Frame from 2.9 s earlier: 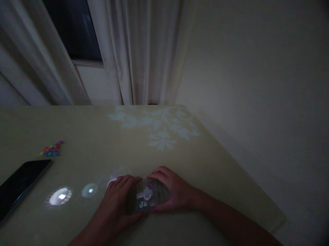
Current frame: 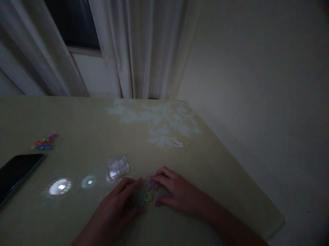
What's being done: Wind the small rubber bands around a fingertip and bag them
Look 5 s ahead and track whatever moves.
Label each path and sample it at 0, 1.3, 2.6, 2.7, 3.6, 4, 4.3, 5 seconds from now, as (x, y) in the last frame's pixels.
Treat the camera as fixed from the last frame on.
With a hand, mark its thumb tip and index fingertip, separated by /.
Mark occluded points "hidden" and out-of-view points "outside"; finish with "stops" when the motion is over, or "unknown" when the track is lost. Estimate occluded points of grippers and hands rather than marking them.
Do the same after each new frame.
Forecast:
bunch of small colored rubber bands: (149, 189) (147, 187) (147, 183) (147, 183) (150, 191) (147, 181) (146, 184) (144, 183)
left hand: (137, 204)/(145, 182) (144, 190)/(147, 185) (142, 187)/(147, 180) (142, 185)/(147, 184) (142, 208)/(146, 182) (139, 183)/(147, 185) (133, 183)/(144, 179) (142, 185)/(146, 183)
right hand: (153, 209)/(147, 180) (148, 192)/(142, 185) (147, 187)/(143, 177) (147, 186)/(143, 182) (150, 206)/(145, 180) (149, 183)/(145, 183) (153, 180)/(142, 175) (147, 185)/(142, 181)

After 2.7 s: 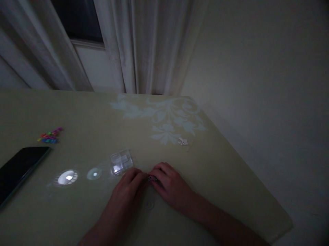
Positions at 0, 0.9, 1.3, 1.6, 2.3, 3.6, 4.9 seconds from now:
bunch of small colored rubber bands: (151, 179) (154, 187) (151, 177) (150, 180) (148, 178) (147, 176) (143, 181)
left hand: (145, 181)/(150, 180) (145, 203)/(150, 178) (143, 179)/(150, 181) (137, 179)/(147, 175) (145, 180)/(150, 179) (148, 176)/(150, 174) (126, 176)/(132, 172)
right hand: (150, 182)/(146, 177) (153, 202)/(148, 176) (153, 179)/(148, 179) (157, 176)/(146, 172) (151, 181)/(146, 177) (150, 176)/(146, 173) (151, 182)/(149, 178)

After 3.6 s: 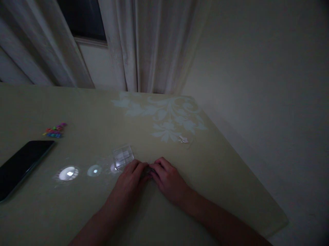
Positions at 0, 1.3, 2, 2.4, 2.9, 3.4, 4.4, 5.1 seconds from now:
bunch of small colored rubber bands: (148, 172) (144, 176) (151, 177) (152, 180) (148, 181) (140, 178) (142, 186) (133, 181)
left hand: (149, 171)/(150, 170) (127, 171)/(133, 167) (137, 182)/(144, 174) (141, 183)/(147, 182) (144, 185)/(149, 180) (135, 178)/(143, 175) (139, 187)/(148, 181) (131, 178)/(136, 177)
right hand: (151, 172)/(147, 169) (152, 177)/(149, 173) (154, 172)/(150, 167) (153, 169)/(152, 169) (150, 184)/(151, 183) (156, 177)/(155, 176) (147, 190)/(148, 190) (150, 187)/(150, 186)

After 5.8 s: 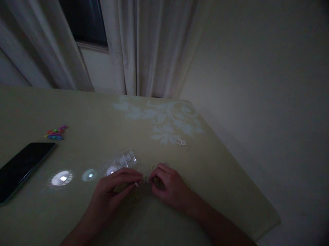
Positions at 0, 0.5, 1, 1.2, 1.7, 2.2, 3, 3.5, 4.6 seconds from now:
bunch of small colored rubber bands: (137, 184) (142, 187) (129, 173) (130, 177) (136, 187) (140, 190) (126, 175) (127, 177) (135, 182)
left hand: (135, 182)/(142, 180) (139, 185)/(148, 178) (130, 173)/(132, 170) (132, 174)/(131, 176) (140, 184)/(139, 186) (140, 185)/(145, 184) (129, 171)/(129, 168) (131, 173)/(128, 172) (133, 180)/(139, 177)
right hand: (152, 185)/(150, 185) (146, 183)/(147, 184) (133, 210)/(136, 205) (135, 206)/(138, 205) (150, 185)/(150, 185) (147, 188)/(147, 188) (144, 191)/(143, 190) (139, 188)/(135, 183) (145, 180)/(144, 180)

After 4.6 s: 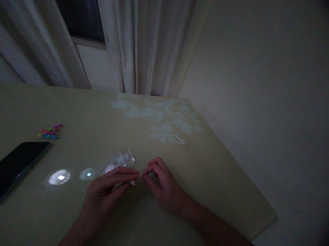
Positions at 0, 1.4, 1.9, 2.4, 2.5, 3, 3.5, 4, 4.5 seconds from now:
bunch of small colored rubber bands: (134, 182) (131, 180) (137, 185) (129, 168) (126, 161) (128, 161) stops
few small pastel rubber bands: hidden hidden hidden hidden hidden hidden hidden (144, 177) (131, 172)
left hand: (131, 180)/(137, 177) (132, 176)/(134, 174) (134, 183)/(140, 181) (128, 169)/(133, 167) (125, 161)/(129, 160) (120, 161)/(131, 160) (116, 164)/(131, 156) (137, 180)/(141, 175) (130, 174)/(134, 169)
right hand: (144, 179)/(142, 179) (151, 178)/(152, 174) (148, 183)/(148, 182) (151, 173)/(151, 174) (155, 168)/(155, 169) (156, 170)/(155, 169) (149, 175)/(149, 174) (143, 179)/(145, 178) (142, 180)/(143, 178)

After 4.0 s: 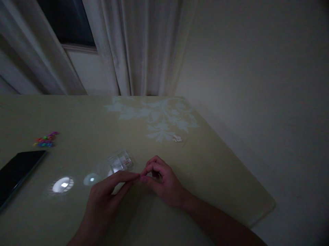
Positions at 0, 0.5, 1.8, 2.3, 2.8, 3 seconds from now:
few small pastel rubber bands: (141, 176) (128, 173) (135, 185) (138, 183) stops
left hand: (134, 180)/(138, 175) (126, 175)/(130, 170) (136, 182)/(138, 184) (134, 183)/(140, 182) (138, 184)/(141, 184) (134, 183)/(141, 181)
right hand: (140, 178)/(142, 177) (141, 180)/(142, 178) (154, 166)/(154, 168) (146, 180)/(146, 183) stops

